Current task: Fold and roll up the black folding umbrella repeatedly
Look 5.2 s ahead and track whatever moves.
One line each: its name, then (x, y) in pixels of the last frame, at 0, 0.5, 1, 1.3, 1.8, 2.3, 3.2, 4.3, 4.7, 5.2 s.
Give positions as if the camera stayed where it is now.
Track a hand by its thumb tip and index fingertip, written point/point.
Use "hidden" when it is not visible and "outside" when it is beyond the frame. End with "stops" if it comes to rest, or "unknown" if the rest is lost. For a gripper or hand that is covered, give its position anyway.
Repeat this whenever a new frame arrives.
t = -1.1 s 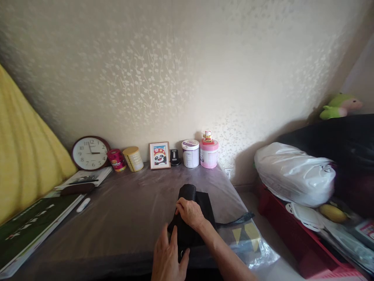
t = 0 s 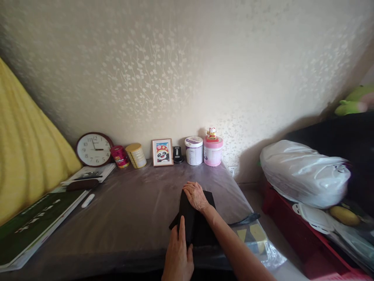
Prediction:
right hand: (186, 190)/(182, 190) (218, 196)/(215, 195) (209, 202)/(210, 200) (205, 198)/(203, 194) (188, 196)/(189, 192) (182, 201)/(181, 197) (183, 203)/(178, 203) (208, 194)/(206, 193) (202, 197)/(203, 193) (195, 198)/(194, 191)

